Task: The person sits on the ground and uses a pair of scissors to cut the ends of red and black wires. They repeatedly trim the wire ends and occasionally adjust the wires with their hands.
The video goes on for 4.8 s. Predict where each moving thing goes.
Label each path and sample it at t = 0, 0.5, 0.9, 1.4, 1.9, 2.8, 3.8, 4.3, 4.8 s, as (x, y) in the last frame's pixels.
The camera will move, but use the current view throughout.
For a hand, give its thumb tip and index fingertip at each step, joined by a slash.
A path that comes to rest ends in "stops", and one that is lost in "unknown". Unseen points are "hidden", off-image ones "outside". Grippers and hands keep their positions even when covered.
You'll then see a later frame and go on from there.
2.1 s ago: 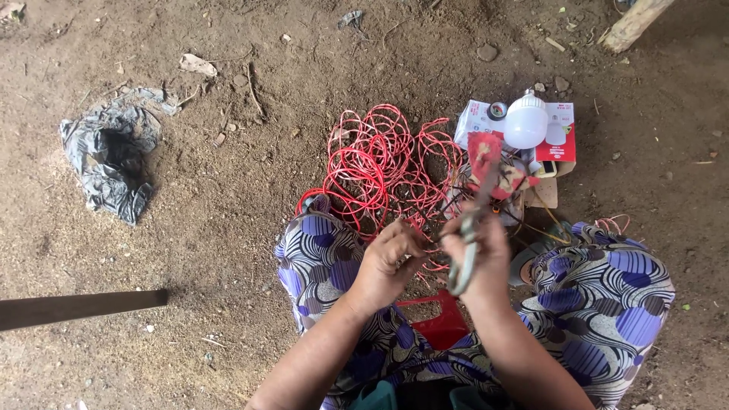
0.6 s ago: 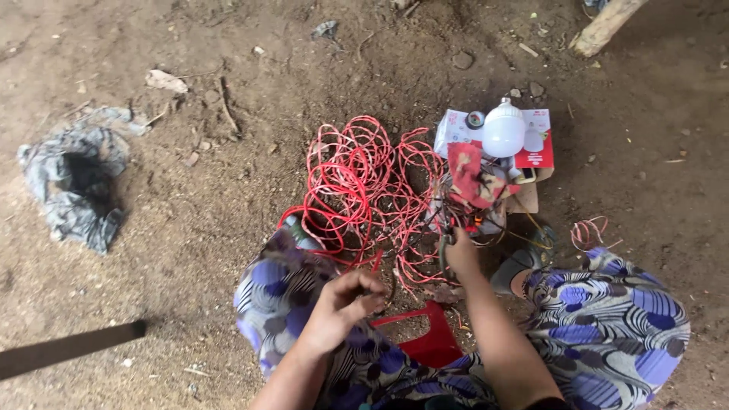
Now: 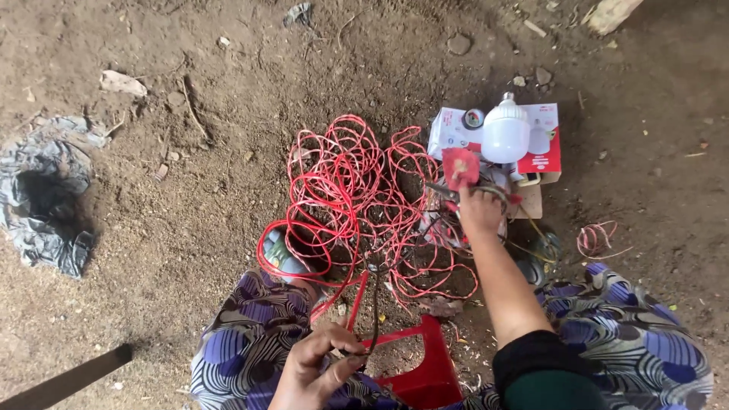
black wire: (374, 330) (421, 276) (427, 243) (431, 241) (429, 243) (429, 244) (426, 245) (426, 234) (424, 239)
left hand: (359, 361)/(359, 354) (404, 278)/(400, 271) (428, 247)/(427, 235) (427, 238)/(429, 247) (428, 254)/(428, 252) (425, 252)/(426, 260) (418, 248)/(424, 255) (413, 244)/(417, 247) (413, 248)/(421, 248)
right hand: (462, 210)/(464, 182) (430, 244)/(434, 250) (435, 246)/(439, 252) (444, 239)/(446, 255) (446, 247)/(438, 244) (438, 254)/(438, 256) (435, 252)/(435, 258) (458, 232)/(445, 241) (439, 238)/(440, 256)

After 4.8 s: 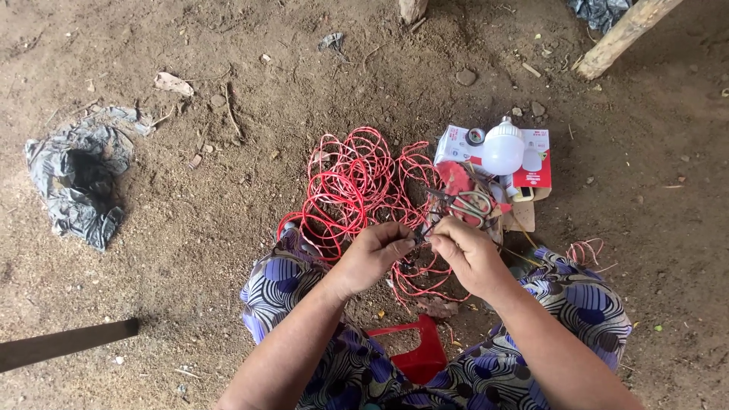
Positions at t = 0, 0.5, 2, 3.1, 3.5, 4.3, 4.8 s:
left hand: (410, 247)/(417, 248) (408, 246)/(416, 253) (408, 237)/(410, 241) (417, 246)/(417, 250) (416, 245)/(413, 245) (403, 243)/(402, 247) (412, 253)/(410, 256)
right hand: (435, 237)/(436, 255) (435, 248)/(432, 250) (422, 253)/(421, 253) (432, 243)/(433, 243) (432, 240)/(429, 245) (421, 245)/(420, 245) (426, 260)/(425, 273)

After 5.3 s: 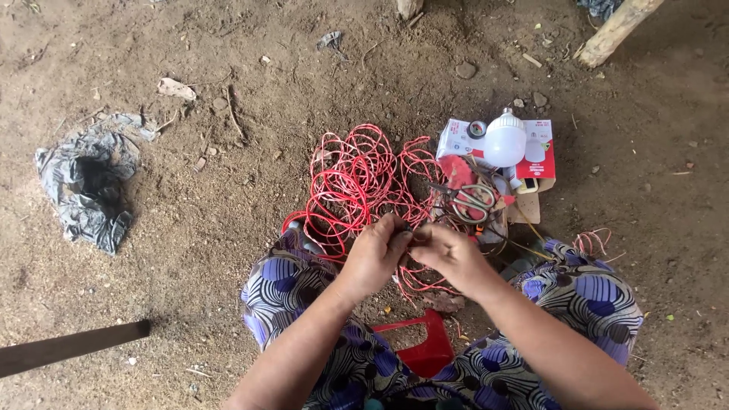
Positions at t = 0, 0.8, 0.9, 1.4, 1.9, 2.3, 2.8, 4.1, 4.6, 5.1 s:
metal scissors with grey handles: (464, 197) (464, 197) (464, 197) (464, 197) (464, 197) (469, 187) (452, 179) (423, 294) (427, 291) (420, 294)
black wire: (411, 233) (421, 229) (419, 231) (427, 233) (416, 240) (385, 265) (360, 287) (389, 239) (389, 241) (383, 243)
left hand: (408, 238)/(408, 239) (410, 237)/(415, 213) (415, 244)/(413, 212) (420, 247)/(421, 243) (414, 264)/(412, 243) (386, 282)/(387, 257) (353, 319)/(355, 285) (376, 271)/(384, 237) (376, 270)/(384, 243) (363, 271)/(373, 243)
right hand: (409, 257)/(409, 251) (433, 233)/(428, 222) (429, 234)/(426, 227) (435, 230)/(437, 236) (471, 205)/(470, 199) (480, 206)/(473, 195) (461, 190)/(456, 173) (429, 351)/(421, 260) (425, 307)/(421, 300) (414, 329)/(415, 258)

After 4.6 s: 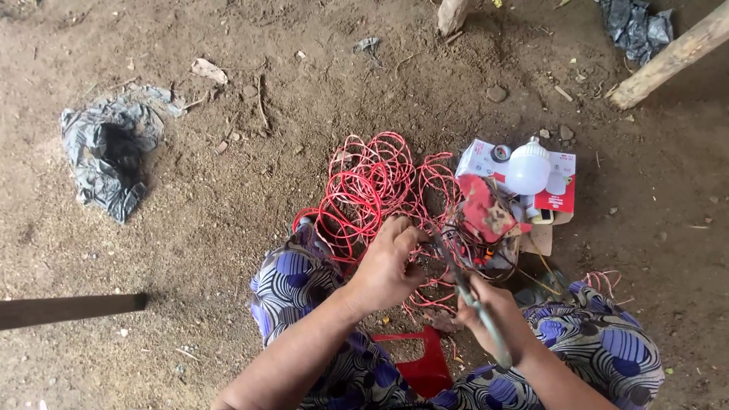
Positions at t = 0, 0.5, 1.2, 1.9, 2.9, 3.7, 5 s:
metal scissors with grey handles: (467, 294) (462, 297) (456, 291) (452, 288) (449, 291) (469, 275) (493, 261)
black wire: (431, 240) (425, 241) (428, 242) (424, 241) (423, 242) (419, 240) (453, 264)
left hand: (412, 268)/(426, 241) (400, 266)/(415, 240) (408, 266)/(417, 246) (408, 272)/(415, 244) (406, 269)/(411, 243) (407, 249)/(414, 241) (447, 275)/(449, 271)
right hand: (461, 310)/(450, 304) (449, 329)/(449, 262) (433, 314)/(456, 257) (438, 304)/(442, 288) (434, 312)/(455, 273) (465, 291)/(455, 275) (460, 266)/(468, 240)

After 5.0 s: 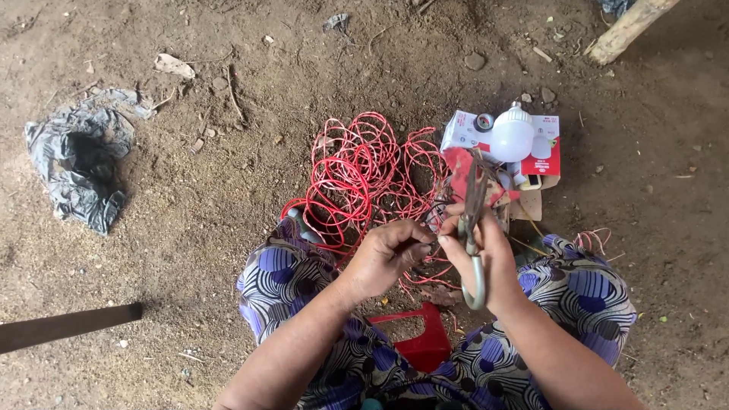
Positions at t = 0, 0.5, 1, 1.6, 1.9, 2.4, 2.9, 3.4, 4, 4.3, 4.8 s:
metal scissors with grey handles: (472, 231) (467, 230) (468, 228) (482, 226) (484, 223) (501, 212) (488, 213) (478, 220) (476, 230) (490, 229) (496, 238)
black wire: (435, 239) (431, 233) (432, 235) (441, 236) (440, 240) (440, 229) (429, 231) (431, 230) (433, 230) (432, 230) (423, 230)
left hand: (430, 251)/(431, 246) (425, 243)/(423, 239) (426, 249)/(428, 250) (427, 254)/(434, 255) (427, 262)/(433, 258) (322, 212)/(344, 224) (260, 176)/(261, 165) (424, 239)/(421, 235) (425, 223)/(426, 231) (415, 222)/(426, 227) (408, 237)/(411, 235)
right hand: (442, 240)/(448, 213) (436, 237)/(441, 209) (437, 235)/(442, 206) (447, 232)/(455, 209) (448, 228)/(455, 206) (463, 220)/(473, 193) (450, 221)/(460, 197) (443, 232)/(454, 205) (446, 232)/(455, 210) (453, 229)/(462, 206) (474, 285)/(482, 211)

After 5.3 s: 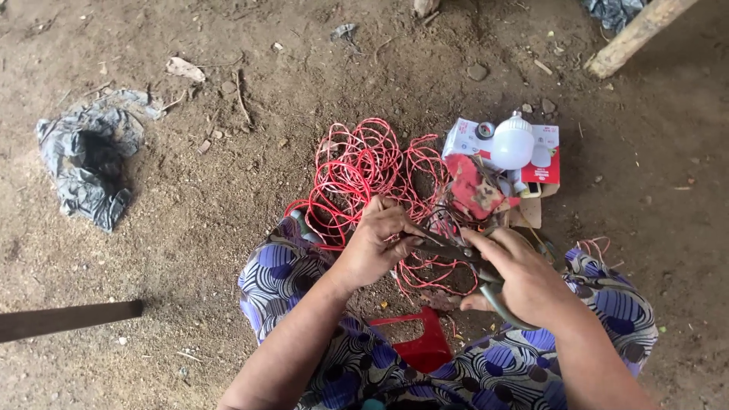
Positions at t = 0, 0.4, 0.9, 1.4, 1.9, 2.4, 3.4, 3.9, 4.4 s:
metal scissors with grey handles: (475, 262) (476, 256) (472, 252) (468, 252) (466, 253) (465, 254) (479, 250) (484, 245) (488, 239)
black wire: (428, 231) (424, 235) (426, 233) (423, 234) (418, 233) (413, 233) (443, 234) (449, 238) (447, 240)
left hand: (419, 242)/(420, 238) (425, 244)/(423, 238) (414, 251)/(422, 236) (418, 245)/(418, 233) (417, 238)/(414, 233) (412, 241)/(415, 233) (429, 235)/(441, 229) (437, 242)/(446, 236) (443, 254)/(448, 232)
right hand: (461, 308)/(466, 233) (456, 299)/(466, 226) (452, 300)/(466, 224) (448, 300)/(462, 226) (447, 293)/(456, 227) (444, 281)/(455, 230) (457, 239)/(466, 209) stops

